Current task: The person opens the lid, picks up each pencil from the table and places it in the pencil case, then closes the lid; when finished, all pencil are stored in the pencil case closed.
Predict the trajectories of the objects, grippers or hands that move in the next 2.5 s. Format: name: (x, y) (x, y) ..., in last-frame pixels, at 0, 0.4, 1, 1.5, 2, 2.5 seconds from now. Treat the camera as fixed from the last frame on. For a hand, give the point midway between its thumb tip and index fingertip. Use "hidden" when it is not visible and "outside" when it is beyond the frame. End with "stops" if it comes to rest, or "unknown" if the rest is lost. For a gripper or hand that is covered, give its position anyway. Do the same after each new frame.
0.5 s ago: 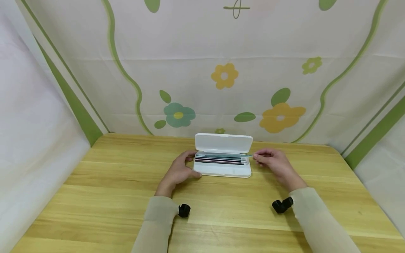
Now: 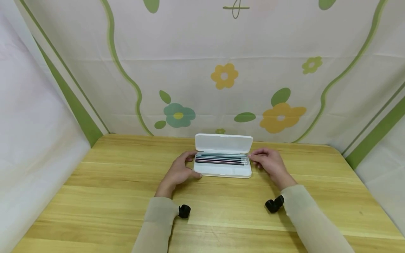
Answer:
right hand: (251, 156) (249, 157) (248, 156) (256, 145) (254, 148) unknown

